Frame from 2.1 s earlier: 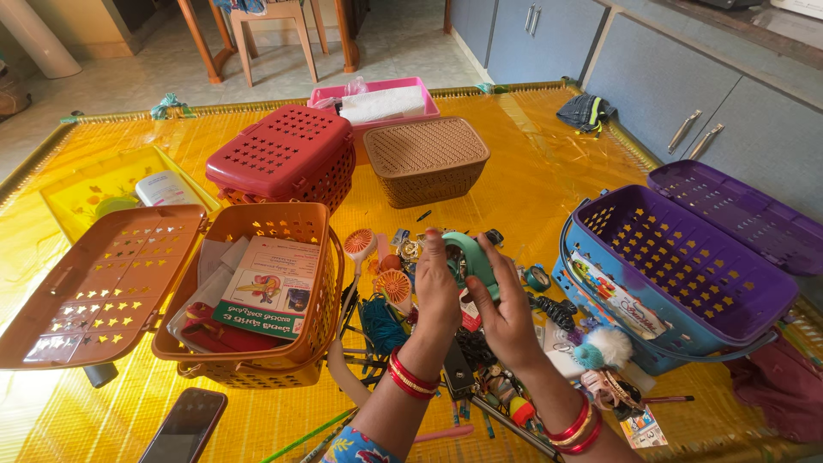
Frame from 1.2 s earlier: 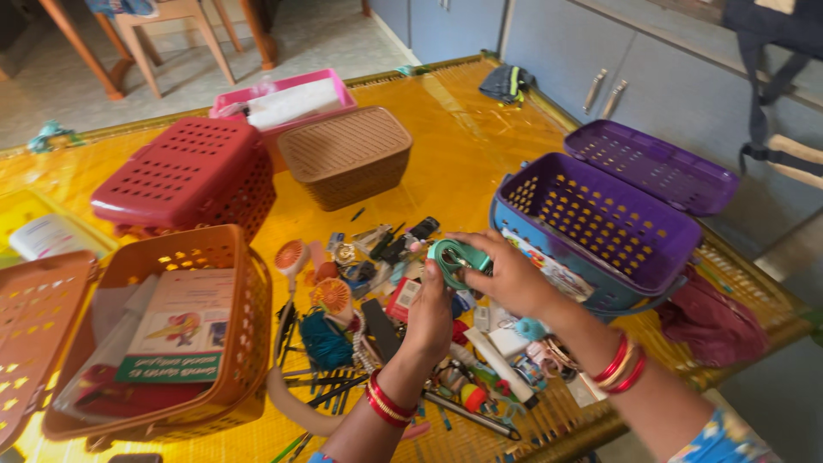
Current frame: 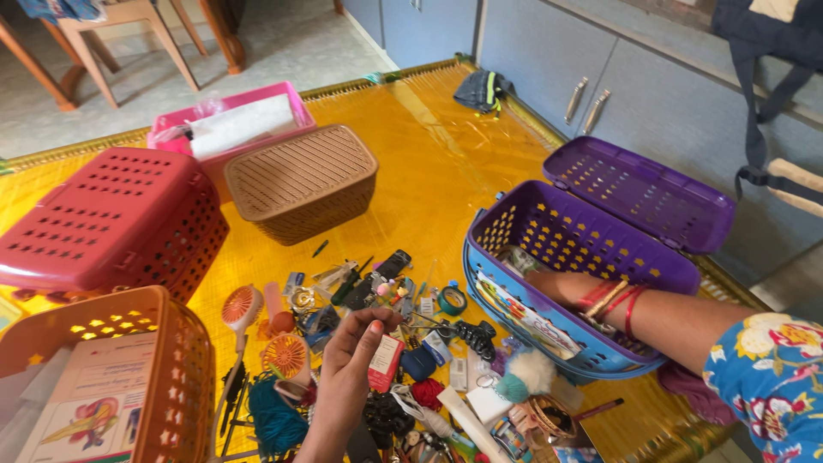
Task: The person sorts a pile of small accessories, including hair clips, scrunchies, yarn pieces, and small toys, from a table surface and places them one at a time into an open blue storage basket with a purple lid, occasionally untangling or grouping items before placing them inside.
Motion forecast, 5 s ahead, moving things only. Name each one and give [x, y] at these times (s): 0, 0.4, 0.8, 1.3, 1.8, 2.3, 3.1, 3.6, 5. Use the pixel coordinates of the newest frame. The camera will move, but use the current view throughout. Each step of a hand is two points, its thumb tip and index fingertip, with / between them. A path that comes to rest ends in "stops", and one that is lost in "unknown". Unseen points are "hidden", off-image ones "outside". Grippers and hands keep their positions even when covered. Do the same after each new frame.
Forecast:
large black and white stapler: [363, 442] [363, 442] [363, 442] [363, 442] [333, 431] [363, 412] [398, 394] [402, 392] [548, 254]
left hand: [375, 325]/[388, 315] [368, 329]/[377, 320] [327, 336]/[338, 321] [275, 334]/[290, 318] [291, 335]/[306, 320] [302, 338]/[311, 324] [351, 387]/[349, 351] [349, 373]/[358, 349] [353, 337]/[363, 320]
right hand: [522, 296]/[525, 297] [534, 299]/[535, 301] [522, 278]/[524, 256] [379, 409]/[383, 380] outside/[355, 423] [356, 404]/[373, 364] [407, 387]/[405, 377] [413, 377]/[407, 370] [550, 279]/[556, 242]

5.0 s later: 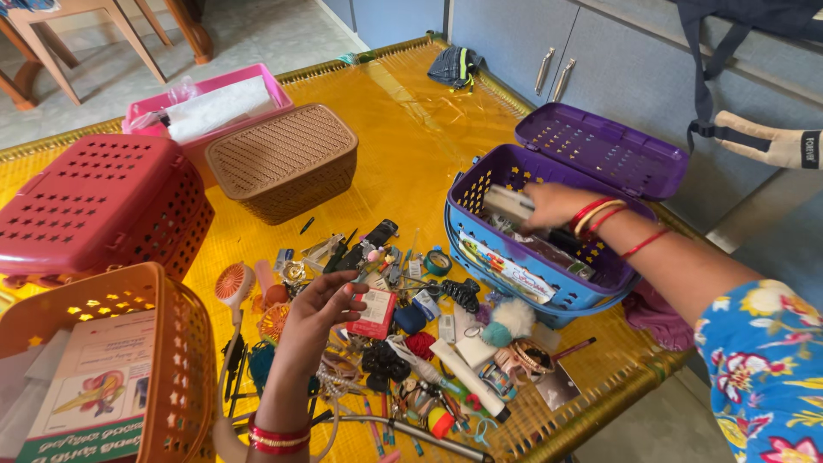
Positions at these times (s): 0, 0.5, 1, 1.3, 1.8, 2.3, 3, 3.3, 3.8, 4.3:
left hand: [347, 288]/[354, 276] [344, 285]/[349, 275] [339, 285]/[343, 274] [339, 285]/[343, 274] [332, 285]/[336, 272] [312, 288]/[318, 270] [317, 291]/[322, 274] [325, 292]/[329, 275] [333, 292]/[335, 276] [316, 288]/[320, 274]
right hand: [523, 231]/[527, 199] [515, 256]/[520, 239] [527, 242]/[524, 240] [526, 241]/[523, 240] [504, 223]/[506, 198] [414, 281]/[380, 258] [364, 329]/[351, 302] [375, 325]/[363, 296] [406, 307]/[406, 266] [405, 312]/[406, 263]

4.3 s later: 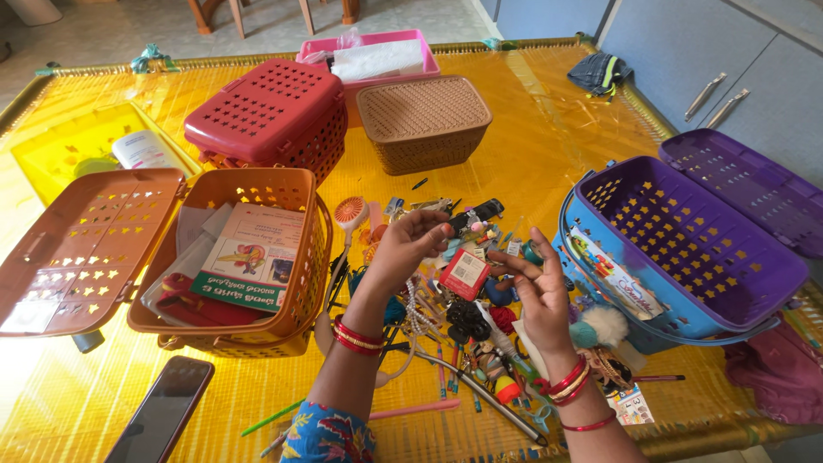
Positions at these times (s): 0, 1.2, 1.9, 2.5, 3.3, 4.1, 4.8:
white bead necklace: [423, 315] [422, 308] [423, 294] [470, 240] [449, 228] [466, 253] [469, 250]
left hand: [444, 227]/[446, 219] [408, 210]/[409, 200] [413, 212]/[412, 204] [468, 261]/[467, 248] [435, 217]/[446, 215] [450, 294]/[434, 275] [443, 271]/[445, 258]
right hand: [517, 273]/[532, 229] [413, 279]/[414, 274] [415, 278]/[410, 268] [479, 209]/[474, 195] [441, 288]/[448, 278] [483, 251]/[472, 255] [487, 257]/[478, 261]

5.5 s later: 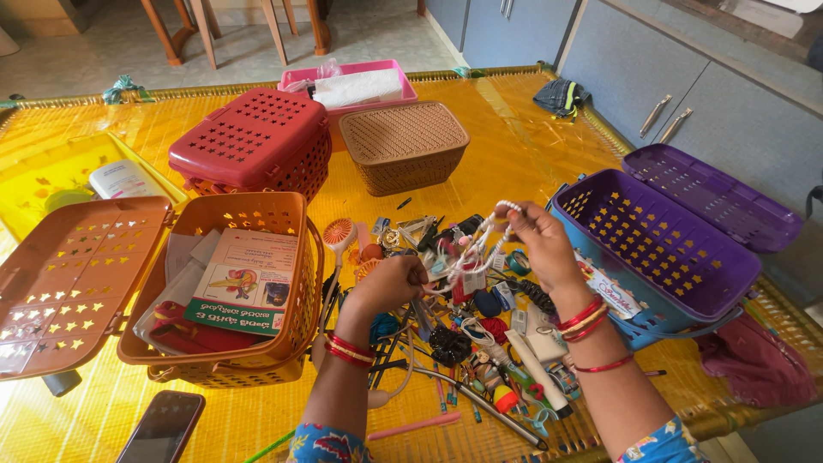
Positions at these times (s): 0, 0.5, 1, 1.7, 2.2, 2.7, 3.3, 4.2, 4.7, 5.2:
white bead necklace: [476, 252] [507, 234] [485, 255] [473, 264] [459, 267] [470, 265] [510, 253] [476, 280] [486, 261] [485, 248]
left hand: [418, 292]/[420, 282] [427, 295]/[415, 279] [476, 262]/[474, 254] [456, 243]/[463, 256] [452, 237]/[466, 252] [450, 238]/[460, 258] [457, 254]/[457, 264] [491, 283]/[480, 237] [485, 289]/[483, 288] [471, 261]/[462, 285]
right hand: [513, 213]/[498, 213] [552, 197]/[527, 196] [506, 230]/[484, 229] [499, 247]/[491, 242] [492, 256]/[479, 253] [502, 256]/[494, 249] [564, 216]/[554, 209] [487, 257]/[475, 251] [528, 232]/[519, 226] [540, 226]/[533, 216]

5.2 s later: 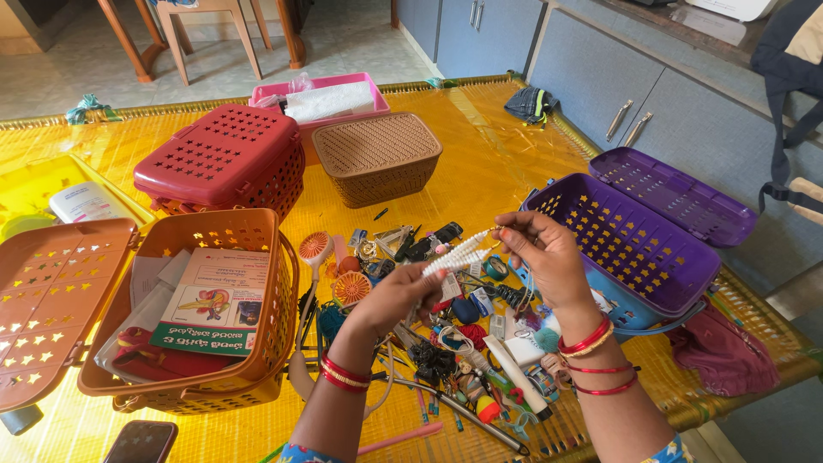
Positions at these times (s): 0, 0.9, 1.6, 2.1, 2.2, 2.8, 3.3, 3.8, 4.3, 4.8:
white bead necklace: [457, 257] [382, 266] [464, 293] [425, 259] [419, 257] [410, 254] [412, 255] [438, 287] [435, 291] [442, 280]
left hand: [444, 270]/[437, 294] [360, 239]/[374, 249] [464, 274]/[476, 309] [439, 257]/[441, 264] [430, 254]/[431, 260] [419, 242]/[426, 248] [419, 247]/[441, 235] [422, 254]/[443, 260] [420, 261]/[436, 282] [451, 268]/[452, 276]
right hand: [508, 233]/[501, 223] [421, 297]/[415, 284] [472, 245]/[469, 239] [461, 271]/[456, 265] [456, 277]/[450, 272] [436, 294]/[432, 298] [430, 295]/[426, 293] [454, 292]/[456, 281] [451, 294]/[449, 284] [457, 291]/[462, 283]

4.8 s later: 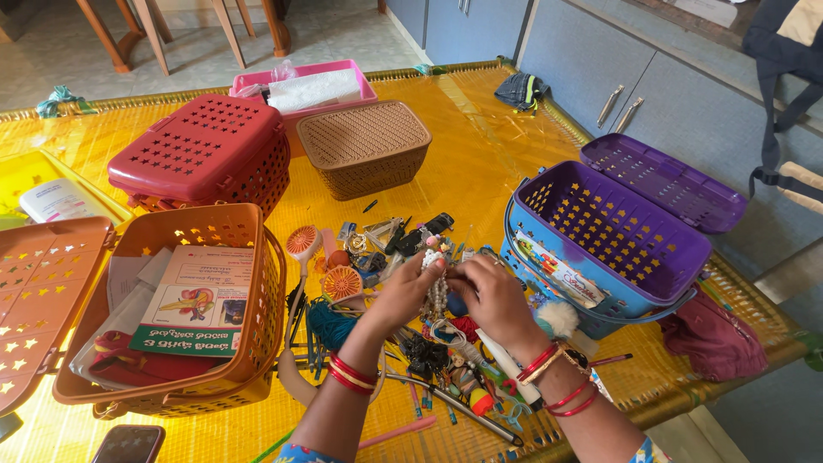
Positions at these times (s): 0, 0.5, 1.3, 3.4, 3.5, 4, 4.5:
white bead necklace: [435, 273] [428, 254] [528, 217] hidden hidden hidden hidden
small red box with white label: hidden hidden hidden [425, 293] [429, 293] [603, 211] hidden
left hand: [443, 260]/[445, 269] [435, 253]/[425, 261] [447, 256]/[446, 249] outside outside/[463, 462] [443, 261]/[438, 265] [434, 261]/[430, 267]
right hand: [451, 285]/[455, 277] [442, 283]/[434, 279] [539, 230]/[540, 220] [435, 285]/[419, 272] [438, 281]/[428, 272] [604, 213]/[607, 206] [594, 257]/[599, 258]

